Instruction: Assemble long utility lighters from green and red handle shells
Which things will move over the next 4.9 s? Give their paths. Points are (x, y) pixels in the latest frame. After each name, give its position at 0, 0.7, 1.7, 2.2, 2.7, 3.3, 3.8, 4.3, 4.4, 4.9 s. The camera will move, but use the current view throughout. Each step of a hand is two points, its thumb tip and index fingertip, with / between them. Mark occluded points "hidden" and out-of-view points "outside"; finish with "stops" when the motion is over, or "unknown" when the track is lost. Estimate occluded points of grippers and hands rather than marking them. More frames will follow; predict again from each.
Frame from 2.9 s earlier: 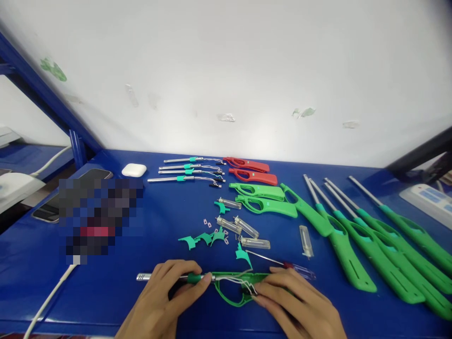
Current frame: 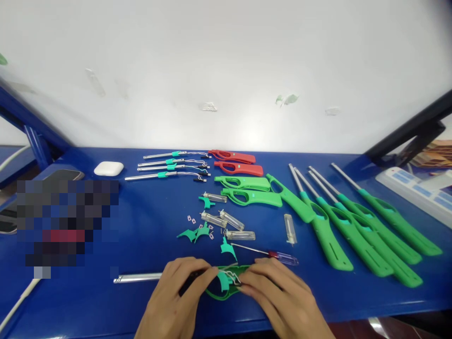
clear plastic fuel tank: (241, 235) (241, 235) (241, 235) (241, 235) (241, 235) (240, 234) (249, 236) (245, 251) (244, 253) (245, 256)
small pink clip: (211, 235) (211, 235) (211, 235) (211, 235) (211, 235) (211, 235) (217, 240) (224, 246) (229, 248) (233, 248)
left hand: (191, 280)/(218, 269) (203, 284)/(221, 271) (212, 287)/(223, 271) (213, 287)/(223, 271) (214, 289)/(223, 266) (198, 263)/(216, 251) (198, 237)/(215, 238) (219, 249)/(226, 246) (221, 251)/(230, 248) (228, 249)/(234, 246)
right hand: (251, 288)/(238, 285) (252, 287)/(238, 287) (250, 280)/(238, 272) (239, 268)/(234, 264) (236, 260)/(236, 268) (242, 234)/(239, 231) (255, 241)/(249, 233) (252, 255)/(243, 248) stops

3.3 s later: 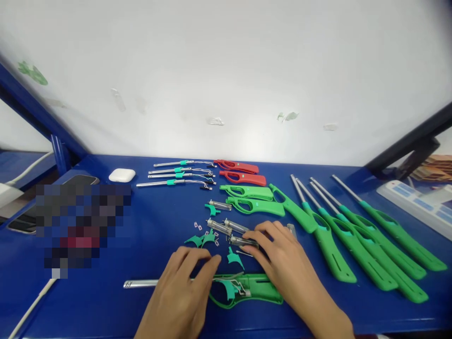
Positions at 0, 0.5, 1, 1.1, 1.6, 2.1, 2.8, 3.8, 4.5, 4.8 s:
metal nozzle tube with teal collar and wires: (157, 282) (157, 282) (157, 282) (157, 282) (157, 282) (157, 282) (157, 282) (171, 283) (175, 281) (176, 281)
clear plastic fuel tank: (244, 242) (253, 244) (250, 258) (249, 260) (250, 263) (248, 266) (255, 264) (259, 269) (256, 280) (256, 276)
small pink clip: (217, 243) (223, 247) (230, 252) (235, 254) (239, 255) (238, 264) hidden hidden hidden hidden
left hand: (204, 269)/(221, 257) (205, 243)/(220, 245) (225, 254)/(232, 252) (227, 257)/(236, 254) (234, 255)/(240, 252) (242, 254)/(232, 276) (233, 257)/(232, 259) (226, 279)/(239, 285) (227, 280)/(245, 273) (230, 280)/(245, 275)
right hand: (246, 242)/(244, 239) (259, 248)/(254, 241) (256, 262)/(248, 255) (255, 264)/(247, 256) (256, 265)/(246, 256) (268, 262)/(243, 251) (269, 264)/(251, 247) (270, 267)/(260, 262) (263, 273)/(256, 278) (265, 271)/(255, 271)

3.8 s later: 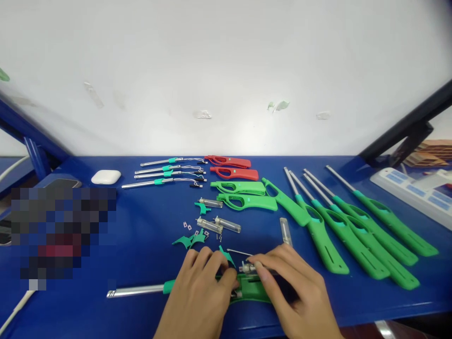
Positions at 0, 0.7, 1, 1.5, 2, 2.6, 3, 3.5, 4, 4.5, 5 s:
clear plastic fuel tank: (249, 268) (246, 280) (246, 275) (248, 275) (248, 275) (246, 276) stops
left hand: (218, 278)/(231, 283) (218, 280)/(235, 273) (221, 280)/(235, 275) (220, 280)/(236, 276) (220, 278)/(234, 276) (218, 279)/(234, 275) (217, 275)/(231, 273) (216, 278)/(230, 280) (218, 279)/(232, 283) (217, 279)/(232, 282) (218, 280)/(233, 278)
right hand: (261, 265)/(250, 261) (254, 272)/(246, 277) (255, 269)/(245, 270) (255, 271)/(247, 272) (255, 271)/(246, 270) (250, 275)/(241, 270) (253, 276)/(244, 269) (254, 277)/(243, 269) (252, 279)/(243, 273) (252, 282)/(241, 274) (251, 278)/(243, 273)

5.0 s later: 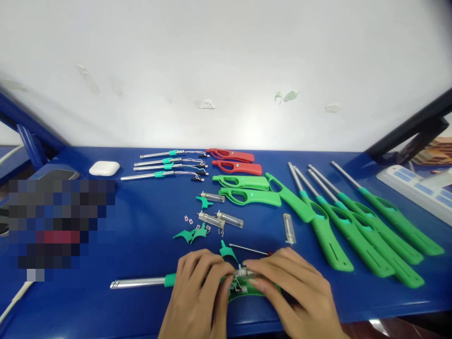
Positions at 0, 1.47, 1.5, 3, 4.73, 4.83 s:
metal nozzle tube with teal collar and wires: (161, 280) (158, 281) (157, 281) (160, 275) (166, 259) (164, 260)
clear plastic fuel tank: (247, 273) (252, 274) (252, 275) (249, 278) (255, 284) (255, 284)
green handle shell cover half: (292, 199) (292, 199) (292, 199) (292, 199) (303, 196) (309, 196)
left hand: (220, 275)/(235, 273) (216, 285)/(228, 266) (215, 285)/(228, 267) (218, 295)/(226, 280) (215, 284)/(233, 273) (214, 288)/(230, 272)
right hand: (254, 274)/(246, 269) (261, 276)/(249, 262) (261, 276)/(249, 263) (259, 277)/(244, 269) (308, 203)/(308, 185) (316, 209)/(317, 187)

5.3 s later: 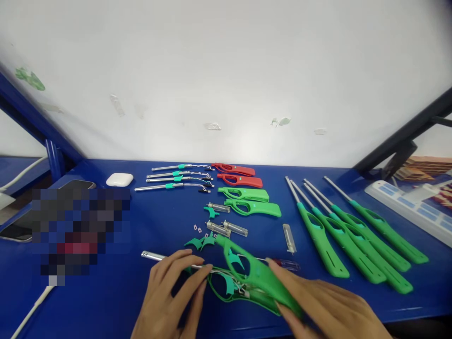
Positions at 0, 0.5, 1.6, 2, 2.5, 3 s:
metal nozzle tube with teal collar and wires: (162, 258) (169, 260) (171, 267) (177, 267) stops
green handle shell cover half: (258, 273) (269, 276) (249, 291) (250, 290) (252, 288) (253, 288)
left hand: (192, 277)/(211, 263) (213, 281)/(229, 272) (208, 286)/(228, 284) (224, 284)/(235, 282) (228, 282)/(237, 284) (227, 286)/(243, 283)
right hand: (290, 300)/(273, 262) (274, 288)/(262, 263) (263, 282)/(245, 273) (263, 284)/(245, 272) stops

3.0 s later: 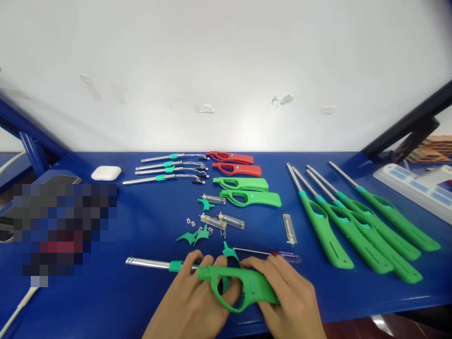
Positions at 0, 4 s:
metal nozzle tube with teal collar and wires: (168, 266) (168, 280)
left hand: (220, 284)/(238, 278) (182, 285)/(193, 271)
right hand: (260, 276)/(244, 265) (266, 296)/(259, 270)

